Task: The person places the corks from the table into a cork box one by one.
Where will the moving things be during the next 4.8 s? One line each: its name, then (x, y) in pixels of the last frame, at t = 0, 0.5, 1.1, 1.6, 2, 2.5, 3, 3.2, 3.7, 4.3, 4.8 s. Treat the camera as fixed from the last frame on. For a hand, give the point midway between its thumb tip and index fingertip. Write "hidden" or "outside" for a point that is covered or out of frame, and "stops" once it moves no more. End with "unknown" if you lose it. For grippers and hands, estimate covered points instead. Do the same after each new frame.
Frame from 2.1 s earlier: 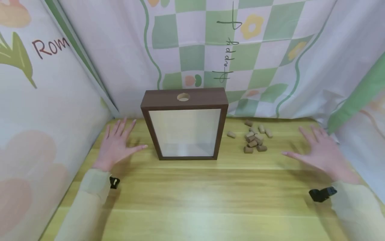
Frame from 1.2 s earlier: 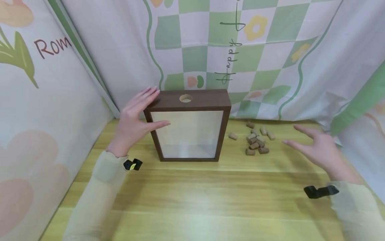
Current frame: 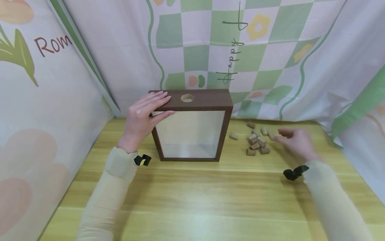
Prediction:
pale tan cork: (271, 136) (272, 135) (276, 130) (277, 122) (271, 114) (261, 105) (244, 95) (235, 94) (208, 96) (193, 91) (189, 96)
right hand: (283, 134) (280, 135) (284, 130) (287, 123) (282, 117) (274, 108) (259, 97) (250, 96) (224, 97) (205, 87) (200, 91)

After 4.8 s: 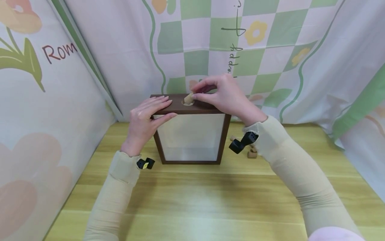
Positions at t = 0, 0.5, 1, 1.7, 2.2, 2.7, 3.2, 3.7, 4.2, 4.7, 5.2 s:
pale tan cork: (189, 99) (169, 151) stops
brown cork: (265, 153) (265, 153) (265, 153) (265, 153) (265, 153) (265, 153) (265, 153) (265, 153) (265, 153) (266, 147) (266, 137)
right hand: (200, 94) (199, 94) (220, 85) (259, 97) (275, 120) (276, 140) (276, 150) (273, 152) (273, 153) (276, 147) (277, 138)

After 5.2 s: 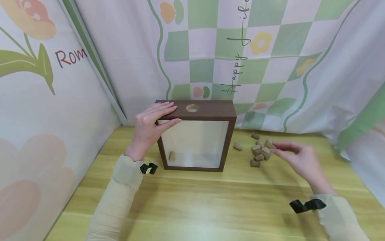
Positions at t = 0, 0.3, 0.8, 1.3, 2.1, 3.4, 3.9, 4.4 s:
brown cork: (269, 145) (266, 138) (257, 125) (242, 115) (215, 92) (193, 104) (185, 161) (185, 161)
right hand: (281, 147) (277, 140) (267, 126) (255, 116) (229, 91) (201, 99) (208, 92) (238, 89)

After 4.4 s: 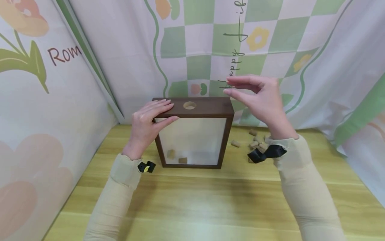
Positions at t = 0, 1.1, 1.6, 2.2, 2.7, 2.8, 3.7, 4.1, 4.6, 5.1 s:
thick brown cork: (251, 161) (251, 161) (251, 161) (251, 161) (252, 158) (251, 158) (250, 155) (252, 148) (254, 138) (256, 127)
right hand: (235, 86) (269, 125) (269, 147) (263, 159) (262, 159) (261, 158) (261, 154) (263, 149) (266, 140) (268, 129)

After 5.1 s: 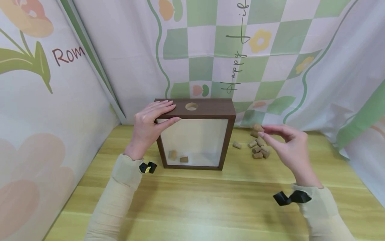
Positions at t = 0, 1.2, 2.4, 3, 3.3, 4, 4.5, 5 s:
thick brown cork: (258, 129) (219, 102) (194, 93) (192, 104) (206, 163) stops
right hand: (270, 131) (232, 106) (204, 92) (202, 100) (203, 99) (231, 91) (252, 96) (250, 117)

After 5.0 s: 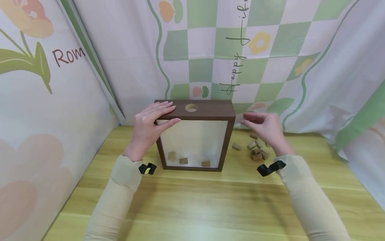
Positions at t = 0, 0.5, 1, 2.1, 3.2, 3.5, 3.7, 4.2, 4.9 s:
light beige cork: (236, 146) (236, 146) (236, 146) (236, 146) (238, 136) (238, 132) (240, 129) (244, 120) (249, 106)
right hand: (249, 118) (246, 134) (244, 142) (243, 144) (245, 135) (245, 131) (246, 128) (252, 119) (260, 106)

